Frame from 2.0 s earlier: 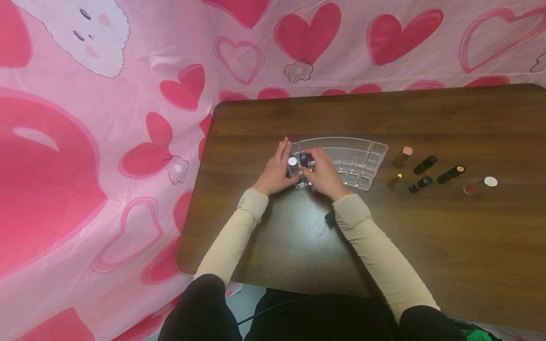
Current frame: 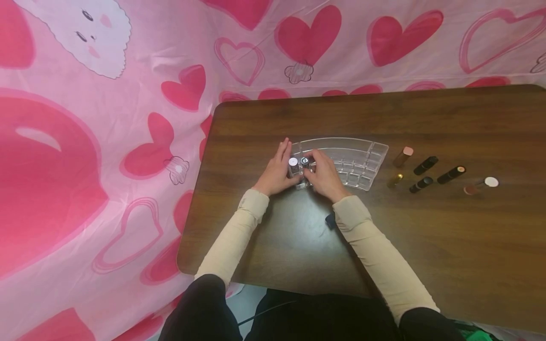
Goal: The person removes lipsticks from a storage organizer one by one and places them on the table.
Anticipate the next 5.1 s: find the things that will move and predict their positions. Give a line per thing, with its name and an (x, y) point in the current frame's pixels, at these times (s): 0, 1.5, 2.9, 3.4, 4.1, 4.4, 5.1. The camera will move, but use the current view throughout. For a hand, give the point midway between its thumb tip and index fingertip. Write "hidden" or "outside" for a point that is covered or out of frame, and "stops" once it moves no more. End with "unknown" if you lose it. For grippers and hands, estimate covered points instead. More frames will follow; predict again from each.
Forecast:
black lipstick tube: (305, 163) (308, 157) (322, 154) (330, 154) (344, 154) (351, 154) (374, 153)
right hand: (305, 162) (307, 157) (321, 156) (329, 157) (343, 156) (350, 156) (375, 155)

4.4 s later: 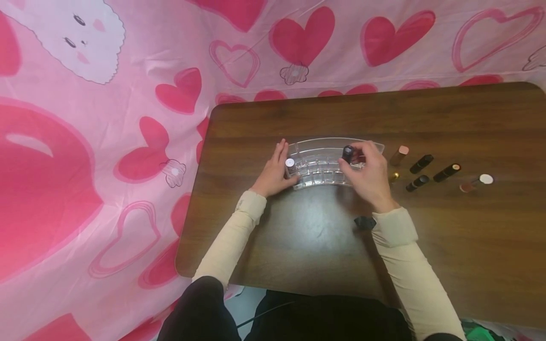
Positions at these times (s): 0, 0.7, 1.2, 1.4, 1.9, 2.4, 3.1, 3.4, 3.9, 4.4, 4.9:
black lipstick tube: (347, 153) (370, 153) (394, 152) (402, 154) (420, 156) (448, 155) (468, 163) (469, 167) (464, 176) (459, 181) (453, 186)
right hand: (346, 156) (370, 154) (392, 153) (402, 153) (420, 155) (447, 154) (466, 161) (467, 164) (466, 174) (464, 178) (457, 183)

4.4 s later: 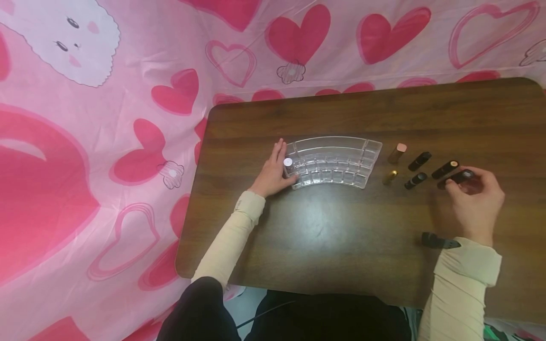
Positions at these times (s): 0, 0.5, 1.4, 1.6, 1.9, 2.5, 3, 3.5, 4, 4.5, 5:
black lipstick tube: (456, 178) (451, 183) (446, 189) (445, 189) (445, 188) (444, 189) stops
right hand: (462, 175) (455, 180) (450, 185) (450, 185) (449, 185) (449, 186) (450, 185) (450, 184) (460, 176) (446, 166) (375, 171)

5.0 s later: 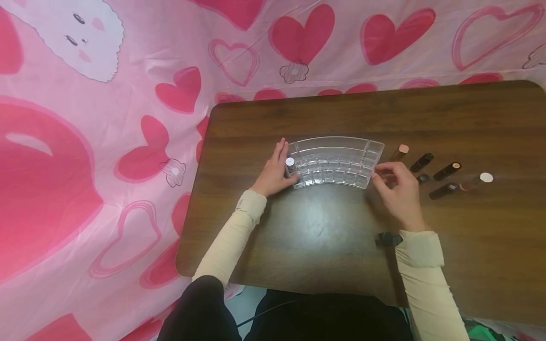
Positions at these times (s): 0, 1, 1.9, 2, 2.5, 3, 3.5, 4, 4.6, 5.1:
right hand: (378, 172) (308, 172) (290, 166) stops

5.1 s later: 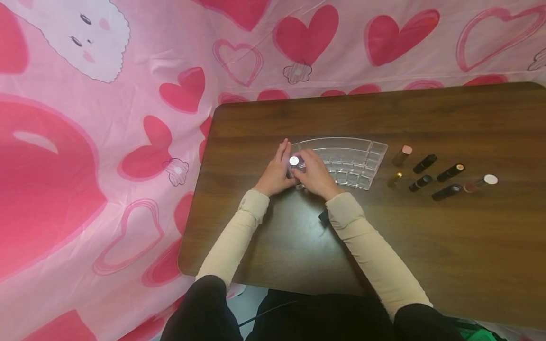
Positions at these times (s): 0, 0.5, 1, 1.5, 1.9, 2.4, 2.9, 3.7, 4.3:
lipstick with round silvery lilac cap: (293, 164) (295, 160) (300, 158) (307, 156) (313, 156) (320, 157) (329, 157) (350, 157) (373, 157)
right hand: (293, 164) (295, 161) (300, 158) (307, 158) (312, 158) (319, 160) (328, 160) (349, 160) (375, 159)

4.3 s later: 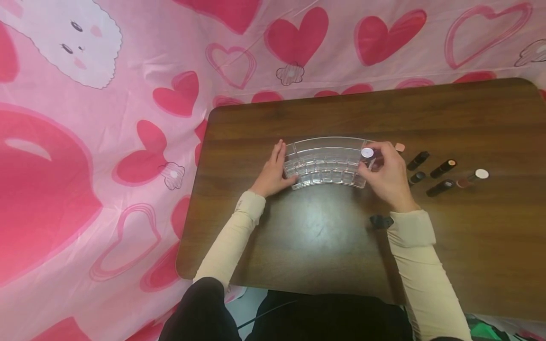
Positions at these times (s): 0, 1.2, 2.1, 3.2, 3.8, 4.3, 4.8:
lipstick with round silvery lilac cap: (366, 155) (406, 159) (446, 166) (492, 175) (498, 183) (485, 190) (472, 195)
right hand: (368, 157) (409, 160) (446, 165) (490, 173) (496, 180) (486, 190) (476, 195)

